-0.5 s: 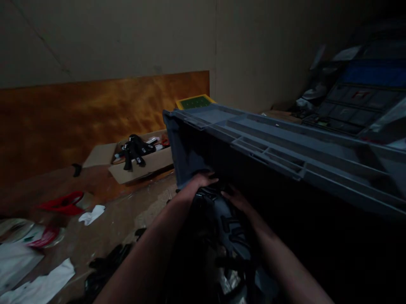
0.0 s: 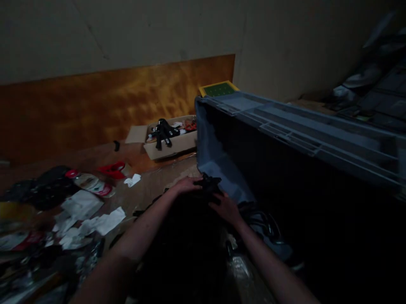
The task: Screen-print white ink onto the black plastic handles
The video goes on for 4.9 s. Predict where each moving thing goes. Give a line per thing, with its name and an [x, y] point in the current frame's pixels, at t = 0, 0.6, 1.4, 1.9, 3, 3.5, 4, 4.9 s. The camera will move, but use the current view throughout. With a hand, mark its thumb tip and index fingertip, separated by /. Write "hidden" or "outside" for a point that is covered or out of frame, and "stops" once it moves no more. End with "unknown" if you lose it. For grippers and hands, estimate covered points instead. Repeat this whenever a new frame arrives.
bunch of black plastic handles: [193, 211] [162, 268] [153, 273] stops
left hand: [199, 191]/[201, 182] [154, 242]/[161, 228] unknown
right hand: [211, 204]/[212, 194] [181, 266]/[167, 253] outside outside outside outside outside outside

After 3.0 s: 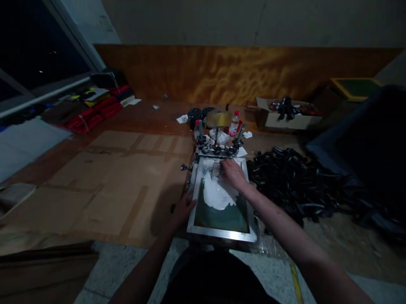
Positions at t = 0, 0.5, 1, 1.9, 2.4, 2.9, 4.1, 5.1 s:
aluminium printing screen with yellow edge: [221, 198] [221, 197] [221, 198] [231, 164] [231, 164] [239, 164] [220, 197] [237, 164]
small ink-covered squeegee: [217, 170] [215, 200] [209, 178] hidden hidden hidden [212, 195] hidden
black plastic handle: hidden hidden hidden [200, 204] hidden hidden [163, 201] [163, 201]
black plastic handle: hidden hidden hidden hidden [257, 193] [215, 193] hidden [215, 193]
left hand: [196, 199]/[193, 191] [195, 199]/[195, 192] [196, 198]/[193, 191] [209, 199]/[212, 204] unknown
right hand: [222, 174]/[221, 164] [221, 204]/[218, 205] [215, 185]/[211, 175] [215, 201]/[214, 201] [262, 197]/[255, 193] [219, 196]/[213, 194] [219, 198]/[216, 197] [218, 197]/[219, 195]

